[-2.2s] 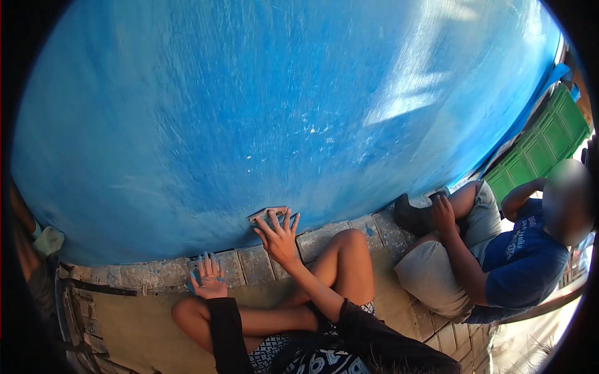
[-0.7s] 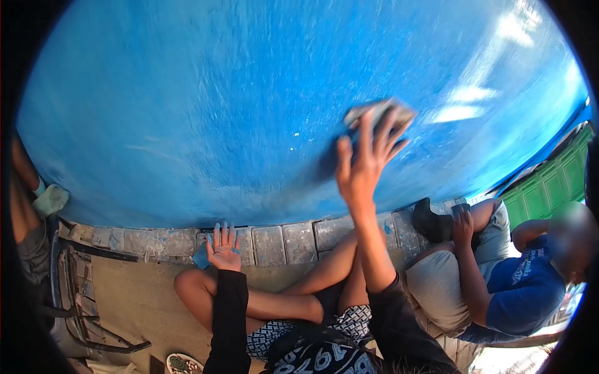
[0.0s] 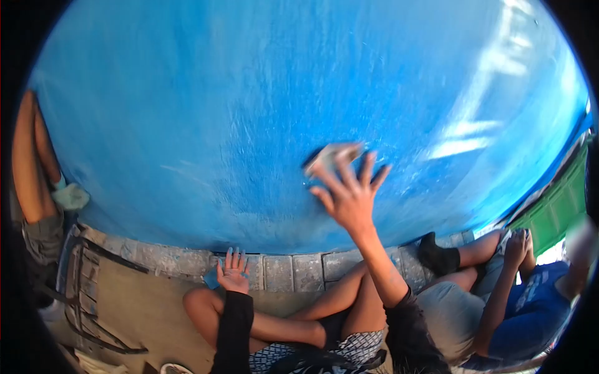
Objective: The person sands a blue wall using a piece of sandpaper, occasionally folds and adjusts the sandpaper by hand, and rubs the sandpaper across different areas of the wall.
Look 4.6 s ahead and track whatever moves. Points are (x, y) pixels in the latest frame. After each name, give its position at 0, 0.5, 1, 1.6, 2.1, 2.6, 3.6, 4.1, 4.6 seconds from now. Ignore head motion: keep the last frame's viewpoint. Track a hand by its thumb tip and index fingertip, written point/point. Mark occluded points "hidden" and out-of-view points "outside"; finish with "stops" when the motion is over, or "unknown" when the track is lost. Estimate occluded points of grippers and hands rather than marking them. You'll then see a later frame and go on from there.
folded brown sandpaper: (333, 157) (306, 188) (304, 197) (327, 165) (358, 125) (338, 178) (331, 177) (331, 145) (319, 208)
right hand: (316, 184)/(317, 159) (297, 211)/(296, 191) (293, 220)/(293, 202) (304, 199)/(308, 173) (322, 170)/(331, 139) (321, 209)/(323, 182) (302, 203)/(312, 179) (303, 182)/(307, 154) (297, 230)/(303, 211)

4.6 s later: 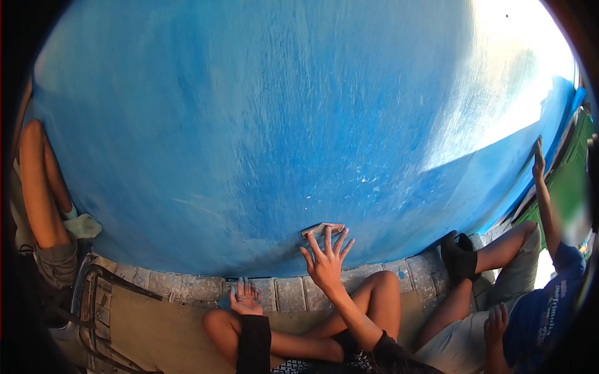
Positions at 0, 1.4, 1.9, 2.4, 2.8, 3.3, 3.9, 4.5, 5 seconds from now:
folded brown sandpaper: (322, 229) (333, 223) (348, 208) (386, 115) (342, 236) (374, 116) (417, 99) (412, 106) (369, 187)
right hand: (303, 251)/(308, 233) (321, 242)/(322, 226) (322, 229)/(332, 210) (356, 154)/(367, 119) (324, 253)/(328, 237) (342, 155)/(353, 123) (382, 132)/(399, 101) (380, 143)/(395, 109) (347, 215)/(356, 191)

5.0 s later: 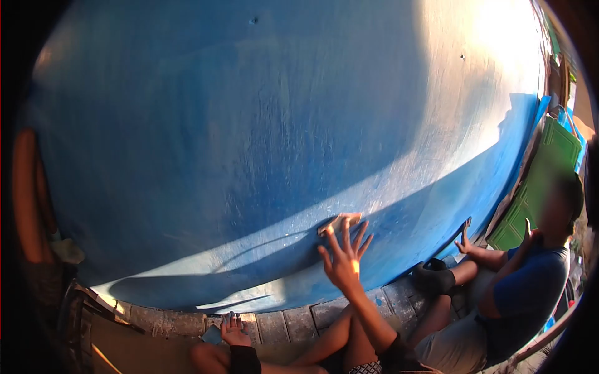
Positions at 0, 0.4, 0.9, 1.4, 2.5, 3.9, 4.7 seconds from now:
folded brown sandpaper: (339, 223) (341, 154) (315, 260) (330, 172) (282, 192) (337, 173) (310, 142)
left hand: (222, 320)/(226, 314) (218, 318)/(223, 313) (220, 320)/(225, 313) (231, 316)/(229, 301) (239, 319)/(222, 307) (239, 318)/(221, 306) (241, 319)/(226, 305)
right hand: (321, 249)/(328, 227) (314, 193)/(324, 162) (307, 279)/(305, 265) (299, 205)/(309, 179) (272, 230)/(268, 203) (309, 207)/(317, 182) (284, 186)/(287, 154)

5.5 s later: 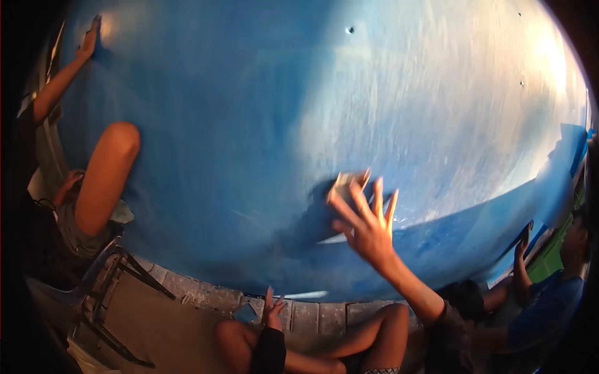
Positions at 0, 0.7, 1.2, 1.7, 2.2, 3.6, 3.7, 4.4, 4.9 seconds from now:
folded brown sandpaper: (348, 184) (336, 237) (380, 208) (335, 280) (365, 234) (386, 204) (392, 171) (375, 237) (343, 278)
left hand: (280, 303)/(269, 287) (284, 303)/(273, 290) (286, 304)/(278, 292) (295, 308)/(287, 293) (297, 308)/(288, 291) (302, 313)/(278, 290) (302, 312)/(278, 290) (305, 309)/(278, 286) (307, 306)/(281, 282)
right hand: (337, 226)/(333, 199) (325, 262)/(325, 243) (365, 233)/(367, 213) (330, 302)/(329, 286) (345, 255)/(348, 238) (364, 229)/(376, 207) (368, 201)/(381, 175) (357, 258)/(363, 239) (329, 293)/(336, 279)

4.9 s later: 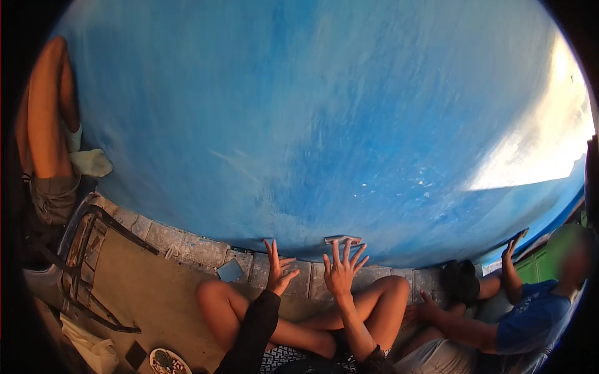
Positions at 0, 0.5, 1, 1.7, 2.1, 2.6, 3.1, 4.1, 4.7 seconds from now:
folded brown sandpaper: (343, 240) (403, 176) (386, 171) (372, 186) (358, 212) (365, 199) (394, 148) (334, 143) (363, 63)
left hand: (298, 270)/(271, 239) (298, 271)/(270, 239) (295, 270)/(271, 239) (296, 272)/(283, 246) (298, 274)/(281, 246) (305, 275)/(295, 245) (301, 274)/(290, 244) (304, 286)/(294, 257) (303, 286)/(297, 259)
right hand: (325, 256)/(335, 240) (366, 193)/(387, 172) (356, 197)/(373, 170) (345, 211)/(360, 186) (331, 225)/(347, 207) (331, 215)/(348, 195) (355, 175)/(369, 151) (332, 184)/(331, 153) (376, 125)/(365, 77)

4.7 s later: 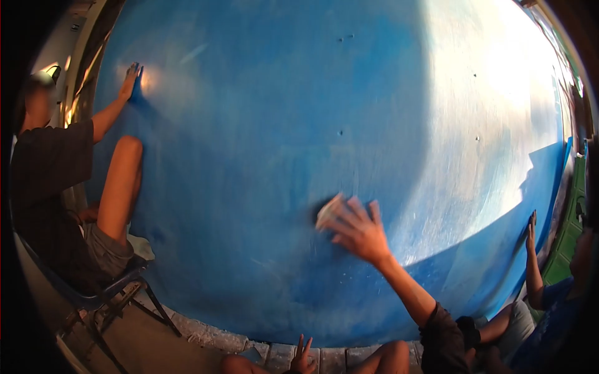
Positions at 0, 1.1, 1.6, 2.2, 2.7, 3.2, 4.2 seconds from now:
folded brown sandpaper: (328, 211) (366, 216) (370, 237) (302, 265) (328, 223) (339, 212) (309, 245)
left hand: (313, 355)/(307, 335) (316, 364)/(319, 348) (313, 348)/(304, 331) (307, 348)/(295, 327) (299, 343)/(287, 323) (302, 342)/(291, 323) (304, 345)/(291, 326)
right hand: (338, 238)/(329, 218) (351, 247)/(355, 225) (356, 261)/(362, 242) (312, 291)/(302, 272) (322, 250)/(321, 229) (326, 242)/(331, 218) (306, 269)/(303, 251)

